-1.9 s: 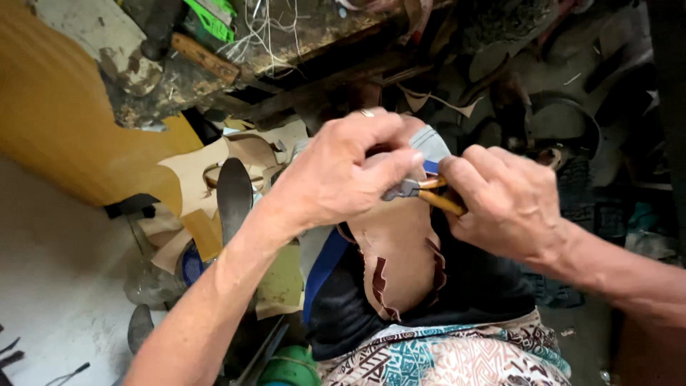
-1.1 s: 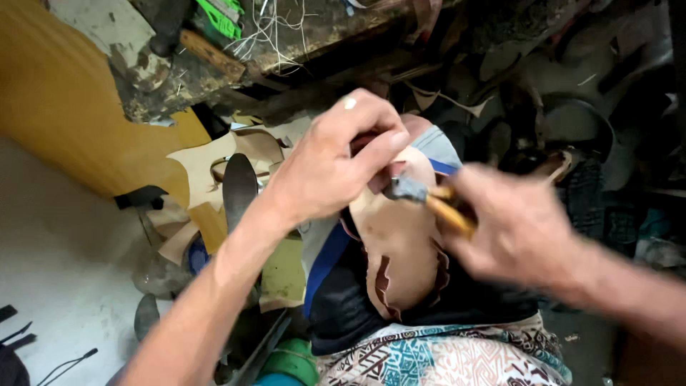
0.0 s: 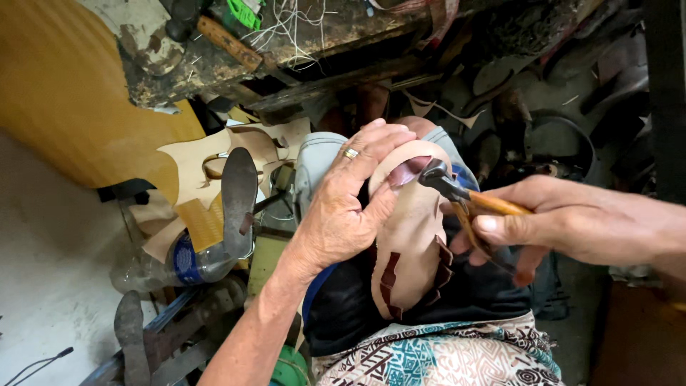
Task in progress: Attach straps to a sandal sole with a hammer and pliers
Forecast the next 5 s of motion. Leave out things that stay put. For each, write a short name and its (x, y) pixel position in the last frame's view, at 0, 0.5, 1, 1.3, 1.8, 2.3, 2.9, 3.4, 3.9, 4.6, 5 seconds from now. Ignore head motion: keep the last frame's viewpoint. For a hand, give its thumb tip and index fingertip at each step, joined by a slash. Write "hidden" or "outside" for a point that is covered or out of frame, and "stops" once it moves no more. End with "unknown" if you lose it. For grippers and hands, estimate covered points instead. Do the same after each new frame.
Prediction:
orange-handled pliers: (467, 200) (481, 187) (479, 172) (483, 175) (458, 204) (436, 201) (436, 218) (454, 209) (473, 202) (459, 199) (458, 185)
left hand: (398, 178)/(409, 137) (403, 175)/(425, 146) (400, 174)/(417, 134) (413, 162)/(421, 134) (404, 171)/(421, 134) (436, 146)/(417, 150) (419, 130)/(410, 138) (404, 174)/(411, 135) (417, 167)/(424, 127) (403, 175)/(420, 125) (405, 171)/(418, 127)
right hand: (475, 227)/(452, 252) (486, 216)/(501, 245) (478, 202)/(530, 222) (495, 206)/(487, 223) (435, 252)/(448, 240) (410, 238)/(429, 228) (424, 253)/(433, 234) (439, 257)/(447, 238) (478, 231)/(441, 226) (464, 233)/(491, 240) (461, 221)/(491, 239)

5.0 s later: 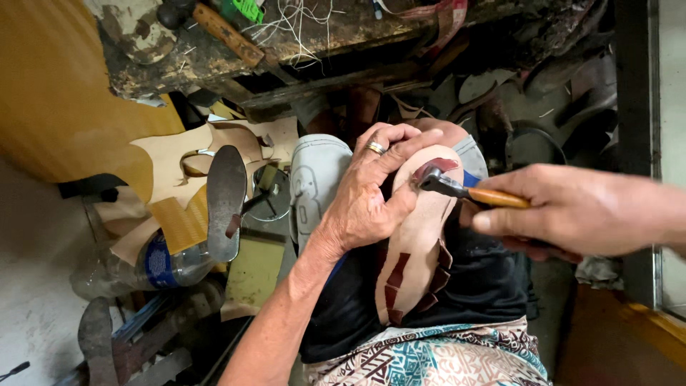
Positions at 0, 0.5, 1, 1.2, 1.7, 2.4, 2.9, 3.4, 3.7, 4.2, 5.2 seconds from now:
red leather sandal with tan sole on a shoe last: (416, 236) (421, 251) (425, 256) (424, 252) (413, 226) (399, 240) (408, 238) (417, 234) (417, 238) stops
orange-handled pliers: (469, 194) (465, 235) (468, 258) (459, 262) (425, 210) (407, 203) (424, 207) (450, 185) (446, 203) (477, 194) (467, 194)
left hand: (422, 178)/(438, 134) (432, 197)/(452, 161) (475, 149)/(461, 186) (468, 139)/(457, 177) (421, 113)/(434, 142) (422, 124)/(426, 152) (387, 145)/(416, 142) (421, 172)/(419, 132) (422, 171)/(426, 149) (419, 178)/(422, 150) (430, 168)/(420, 149)
right hand: (472, 230)/(502, 248) (446, 262)/(463, 272) (443, 276)/(454, 280) (436, 274)/(444, 280) (418, 235)/(426, 236) (402, 234)/(413, 234) (420, 242)/(431, 246) (462, 226)/(463, 238) (450, 231)/(459, 264) (504, 219)/(452, 226) (459, 252)/(467, 239)

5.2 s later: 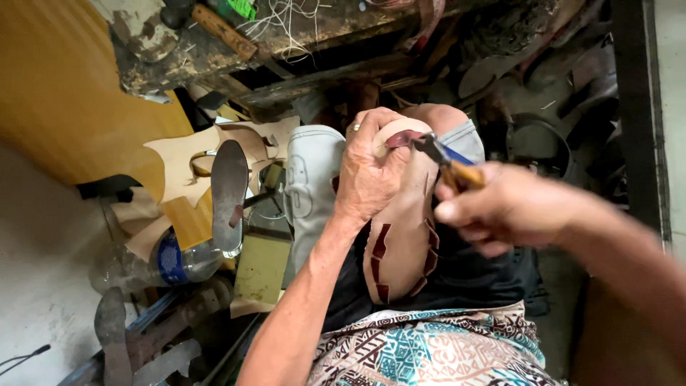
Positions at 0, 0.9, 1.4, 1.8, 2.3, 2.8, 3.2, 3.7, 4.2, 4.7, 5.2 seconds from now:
red leather sandal with tan sole on a shoe last: (405, 211) (401, 207) (400, 220) (397, 225) (424, 214) (425, 209) (429, 227) (431, 232) (438, 211) (460, 228) (452, 228)
orange-handled pliers: (448, 167) (442, 152) (441, 202) (442, 216) (479, 262) (468, 270) (483, 271) (479, 269) (480, 253) (524, 284) (531, 273)
left hand: (410, 142)/(403, 126) (402, 132)/(401, 118) (407, 162)/(410, 133) (402, 183)/(404, 134) (459, 211)/(409, 129) (448, 220)/(431, 131) (455, 182)/(455, 124) (464, 107)/(454, 158) (435, 86)/(456, 140) (443, 232)/(437, 171) (464, 242)/(446, 160)
right hand: (442, 222)/(450, 212) (423, 217)/(432, 194) (414, 249)/(432, 232) (416, 257)/(433, 244) (439, 287)/(457, 272) (431, 272)/(449, 270) (441, 274)/(445, 275) (438, 266)/(451, 279) (444, 260)/(461, 241) (478, 279)/(502, 262) (482, 278)/(494, 259)

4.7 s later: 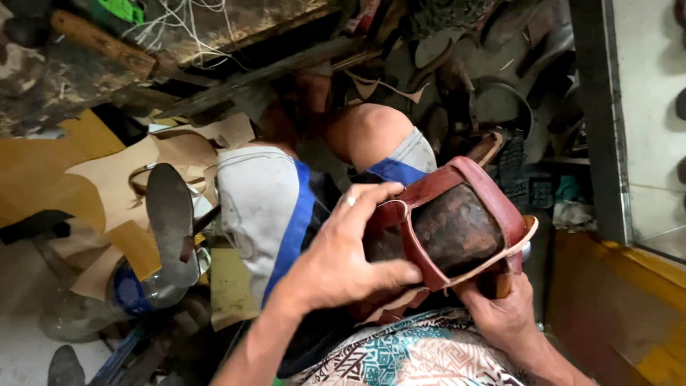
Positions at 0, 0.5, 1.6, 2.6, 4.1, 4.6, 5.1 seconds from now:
red leather sandal with tan sole on a shoe last: (434, 238) (425, 243) (324, 227) (305, 236) (333, 236) (342, 255) (351, 277)
orange-handled pliers: (504, 279) (511, 271) outside outside stops
wooden-handled hammer: (84, 34) (84, 34) (84, 34) (64, 6) (479, 204) outside (591, 211)
left hand: (416, 273)/(401, 190) (441, 277)/(410, 180) (337, 292)/(309, 191) (322, 291)/(292, 197) (344, 284)/(325, 200) (364, 293)/(359, 245) (341, 295)/(381, 298)
right hand: (458, 279)/(480, 256) (463, 283)/(472, 259) (263, 20)/outside (87, 25)/(91, 18) (464, 231)/(463, 187) (596, 233)/(655, 279) (553, 241)/(534, 244)

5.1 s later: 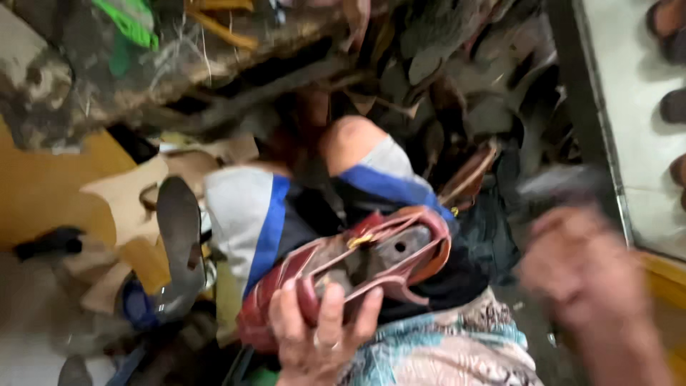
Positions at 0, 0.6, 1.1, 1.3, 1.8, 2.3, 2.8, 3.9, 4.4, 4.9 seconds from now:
red leather sandal with tan sole on a shoe last: (343, 273) (353, 293) (359, 299) (361, 301) (365, 300) (365, 296) (364, 285) (363, 298) (369, 289) (366, 289)
wooden-handled hammer: (568, 209) (594, 199) (510, 251) (634, 180) (605, 152) (629, 137) (631, 232) (499, 116) hidden hidden
left hand: (335, 292)/(371, 290) (403, 326)/(383, 351) (402, 334)/(391, 357) (397, 351)/(394, 352) (385, 366)/(408, 360) (400, 357)/(402, 359) (351, 327)/(379, 320) (316, 377)/(297, 358) (250, 358)/(249, 334) (230, 346)/(247, 324)
right hand: (536, 239)/(519, 244) (594, 194)/(571, 208) (543, 243)/(518, 264) (627, 228)/(607, 237) (582, 173)/(555, 179) (658, 161)/(636, 179) (640, 226)/(589, 233) (496, 119)/(499, 144) (229, 40)/(229, 38) (265, 112)/(262, 80)

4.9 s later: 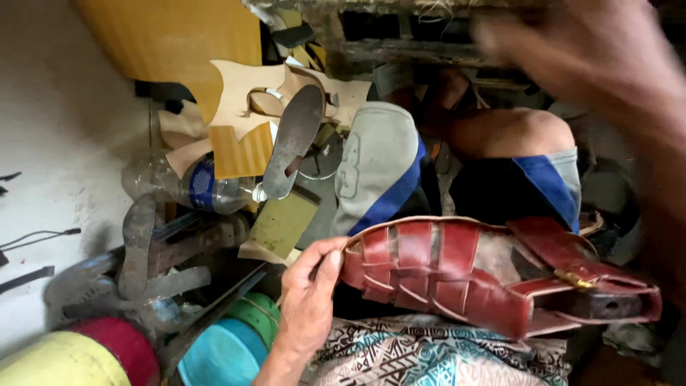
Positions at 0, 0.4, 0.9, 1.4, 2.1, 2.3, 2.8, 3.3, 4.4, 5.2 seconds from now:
red leather sandal with tan sole on a shoe last: (493, 277) (484, 262) (496, 237) (487, 215) (495, 206) (484, 209) (488, 204) (468, 193) (466, 188) (478, 209)
orange-handled pliers: outside outside outside outside outside outside outside outside outside (449, 265)
left hand: (337, 254)/(349, 244) (366, 269)/(355, 216) (367, 253)/(353, 195) (379, 267)/(354, 185) (369, 190)/(371, 151) (371, 186)/(370, 152) (380, 185)/(371, 152) (374, 173)/(368, 143) (371, 175)/(369, 141) (386, 192)/(392, 163)
right hand: (511, 54)/(525, 21) (561, 339)/(581, 236) (589, 263)/(606, 203) (585, 206)/(546, 193) (637, 171)/(570, 204) (659, 184)/(579, 223) (537, 28)/(537, 23) outside outside (471, 302)/(432, 280)

